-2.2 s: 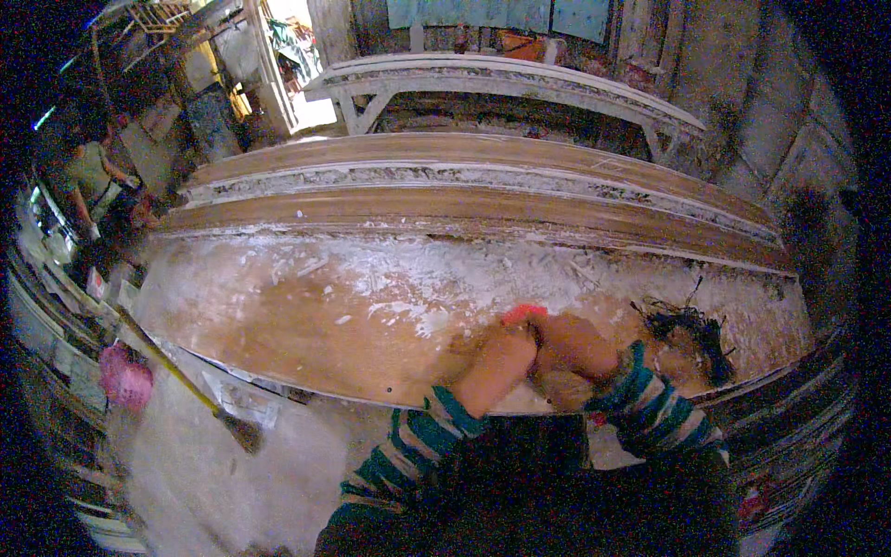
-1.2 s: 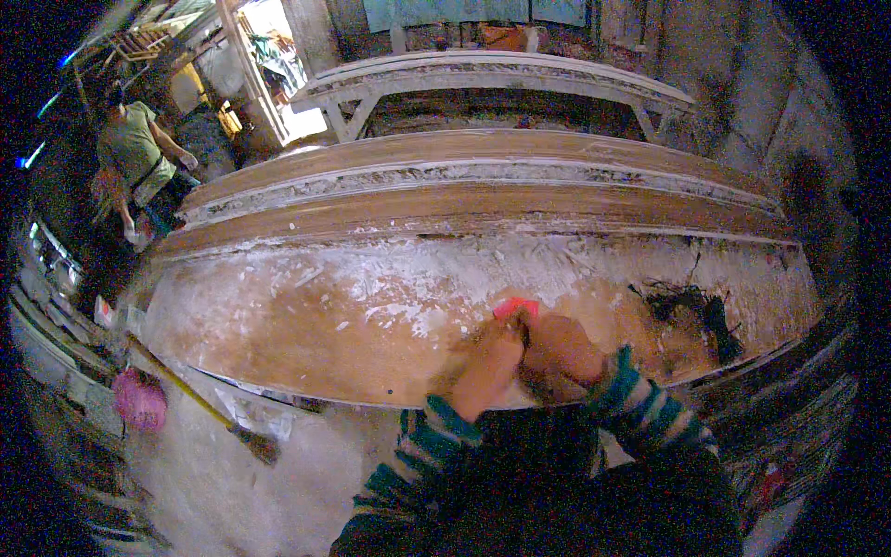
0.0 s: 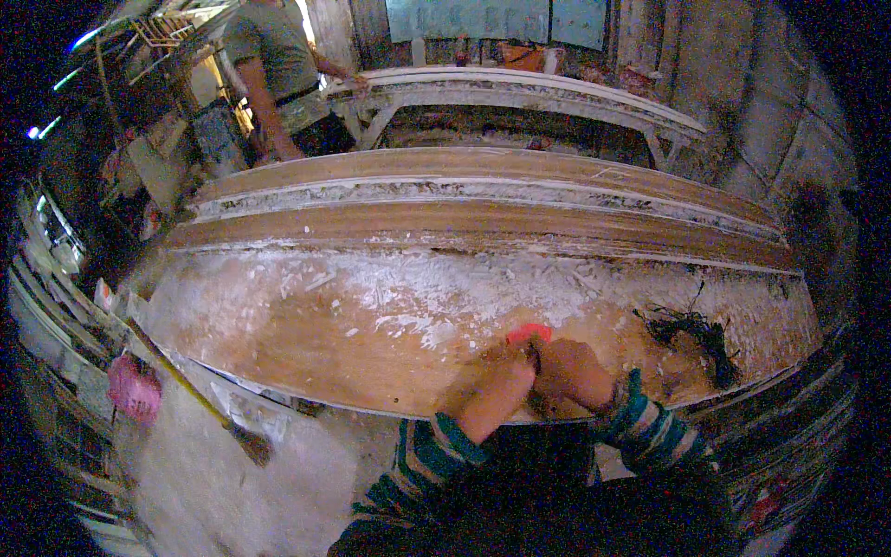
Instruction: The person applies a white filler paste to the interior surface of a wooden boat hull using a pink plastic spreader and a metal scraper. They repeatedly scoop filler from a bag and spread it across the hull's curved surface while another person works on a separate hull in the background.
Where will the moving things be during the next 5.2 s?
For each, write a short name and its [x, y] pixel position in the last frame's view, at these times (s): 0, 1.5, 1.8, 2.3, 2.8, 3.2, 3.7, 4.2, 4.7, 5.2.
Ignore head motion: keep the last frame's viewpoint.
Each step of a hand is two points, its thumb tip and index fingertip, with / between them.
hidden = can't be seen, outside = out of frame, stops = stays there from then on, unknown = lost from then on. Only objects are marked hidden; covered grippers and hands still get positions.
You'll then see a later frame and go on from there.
pink plastic spreader: [529, 336] [508, 360] [493, 350] [474, 347] [470, 355] [455, 333] [466, 347] [479, 359] [477, 355] [473, 347]
left hand: [526, 365]/[529, 350] [510, 375]/[517, 368] [497, 364]/[502, 360] [480, 380]/[485, 360] [472, 378]/[476, 359] [463, 372]/[467, 359] [473, 380]/[477, 364] [484, 384]/[484, 364] [481, 377]/[483, 353] [475, 377]/[480, 355]
right hand: [528, 375]/[535, 350] [508, 397]/[509, 369] [494, 386]/[496, 355] [477, 388]/[475, 359] [475, 398]/[470, 360] [456, 368]/[450, 333] [464, 386]/[461, 356] [477, 402]/[477, 369] [473, 396]/[474, 371] [474, 386]/[476, 357]

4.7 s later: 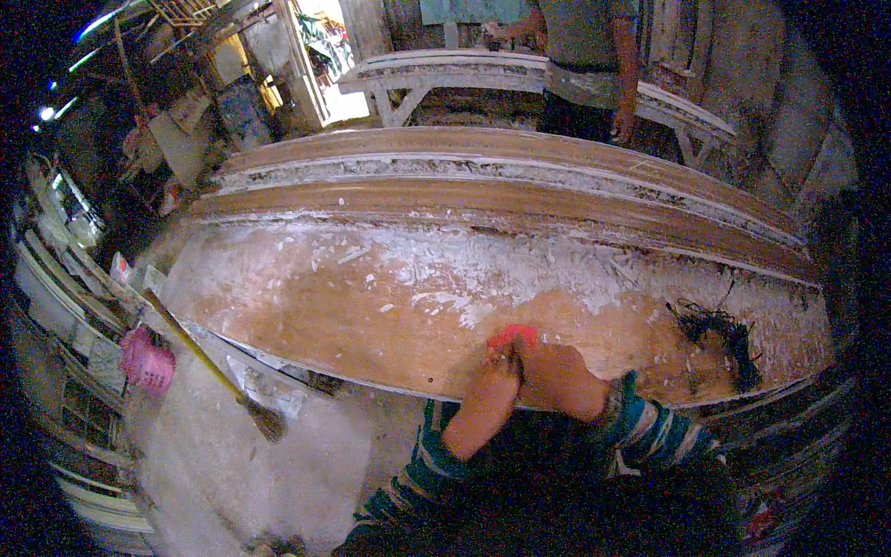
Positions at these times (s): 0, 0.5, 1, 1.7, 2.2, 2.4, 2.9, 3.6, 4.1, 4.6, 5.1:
pink plastic spreader: [514, 337] [510, 329] [579, 368] [563, 246] [580, 257] [567, 251] [547, 245] [555, 247] [549, 252] [558, 267] [585, 364]
left hand: [516, 360]/[518, 336] [509, 361]/[515, 338] [572, 390]/[597, 361] [600, 271]/[543, 204] [574, 276]/[532, 215] [578, 280]/[545, 215] [592, 277]/[540, 213] [587, 284]/[530, 214] [584, 308]/[543, 243] [573, 273]/[535, 224] [585, 383]/[610, 372]
right hand: [510, 379]/[511, 353] [510, 369]/[514, 339] [565, 400]/[581, 354] [562, 291]/[551, 282] [565, 290]/[561, 283] [558, 290]/[556, 283] [549, 297]/[545, 285] [556, 296]/[551, 280] [550, 300]/[546, 286] [562, 340]/[580, 278] [776, 324]/[780, 318]

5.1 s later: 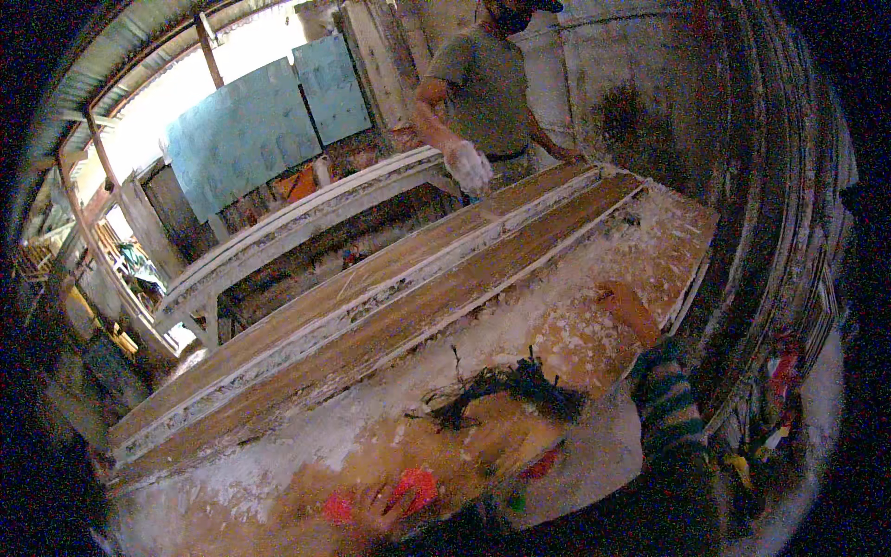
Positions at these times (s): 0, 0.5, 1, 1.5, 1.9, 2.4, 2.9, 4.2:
pink plastic spreader: [383, 499] [375, 501] [378, 503] [382, 494] outside [272, 520] [277, 520] [287, 512]
metal scraper: [631, 220] [631, 220] [623, 221] [452, 276] [263, 512] [307, 532] [298, 500] [281, 502]
left hand: [402, 509]/[411, 491] [397, 514]/[386, 485] [410, 513]/[400, 482] [425, 509]/[411, 477] outside/[303, 542] [256, 517]/[247, 507] [268, 518]/[254, 509] [290, 523]/[270, 504]
right hand: [594, 290]/[597, 278] [606, 253]/[608, 246] [630, 242]/[629, 233] [525, 218]/[519, 194] [358, 468]/[344, 450] [407, 506]/[392, 479] [377, 484]/[372, 468] [362, 478]/[366, 466]

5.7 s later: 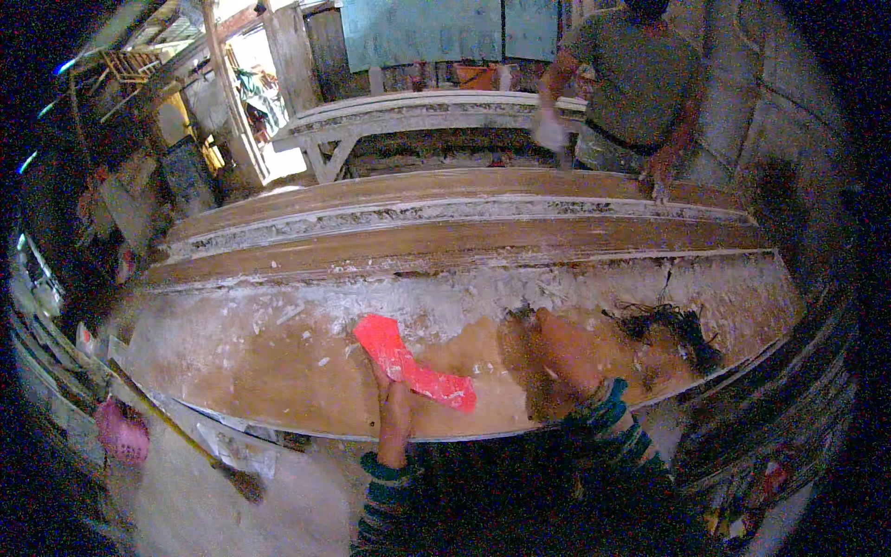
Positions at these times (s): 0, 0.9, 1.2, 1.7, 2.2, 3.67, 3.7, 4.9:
metal scraper: [529, 320] [521, 328] [497, 315] [481, 328] [483, 338] [456, 317] [455, 314] [451, 304]
right hand: [539, 336]/[547, 325] [529, 341]/[539, 335] [504, 335]/[518, 335] [482, 347]/[496, 339] [493, 349]/[504, 342] [473, 330]/[487, 327] [468, 328]/[482, 325] [456, 311]/[469, 312]

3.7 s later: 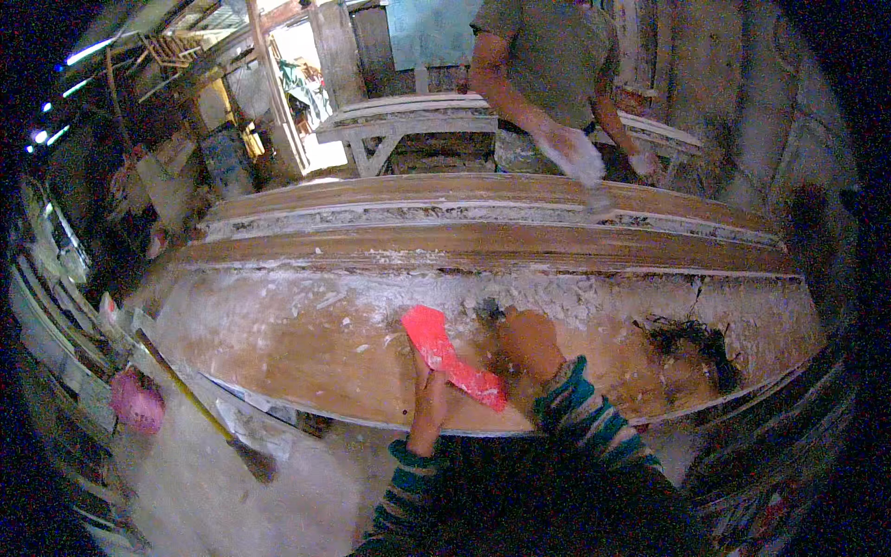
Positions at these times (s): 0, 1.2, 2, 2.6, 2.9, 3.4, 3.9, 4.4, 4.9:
metal scraper: [494, 313] [491, 303] [539, 331] [521, 296] [498, 298] [559, 346] [547, 309] [555, 314] [571, 311]
left hand: [445, 367]/[428, 337] [445, 360]/[440, 339] [449, 365]/[445, 344] [448, 368]/[436, 340] [447, 365]/[430, 336] [449, 368]/[438, 338] [444, 370]/[425, 338] stops
right hand: [506, 327]/[520, 326] [495, 310]/[508, 312] [546, 340]/[559, 336] [521, 307]/[533, 303] [503, 316]/[515, 307] [578, 352]/[584, 350] [547, 321]/[560, 319] [546, 323]/[560, 321] [580, 327]/[589, 324]

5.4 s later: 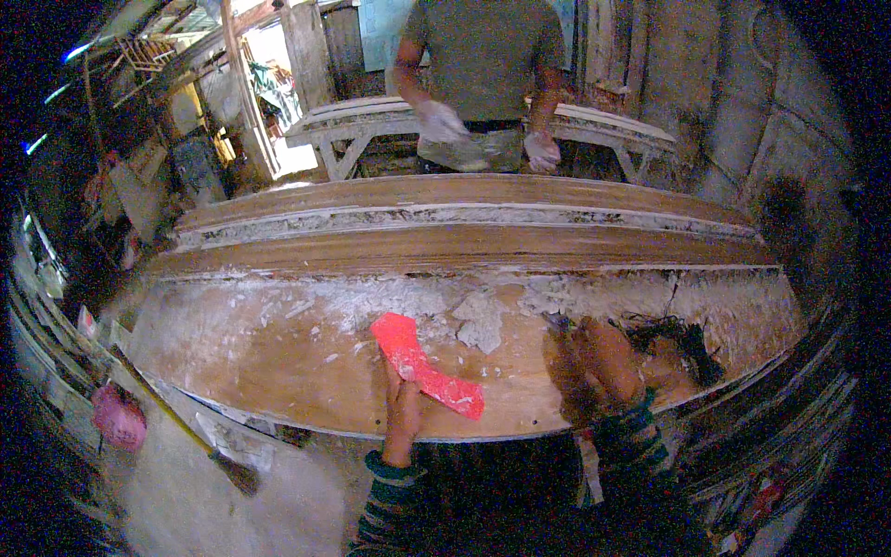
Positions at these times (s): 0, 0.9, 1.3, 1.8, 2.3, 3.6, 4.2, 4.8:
metal scraper: [562, 324] [566, 341] [558, 330] [554, 316] [554, 312] [547, 330] [594, 318] [563, 307]
left hand: [415, 373]/[400, 344] [412, 370]/[400, 344] [416, 370]/[401, 343] [422, 368]/[409, 340] [422, 374]/[408, 342] [437, 379]/[426, 350] [422, 373]/[408, 343] [415, 372]/[396, 340]
right hand: [573, 341]/[582, 334] [579, 345]/[592, 349] [568, 336]/[577, 328] [561, 322]/[570, 322] [566, 320]/[576, 322] [555, 339]/[562, 326] [605, 332]/[614, 323] [560, 320]/[570, 318]

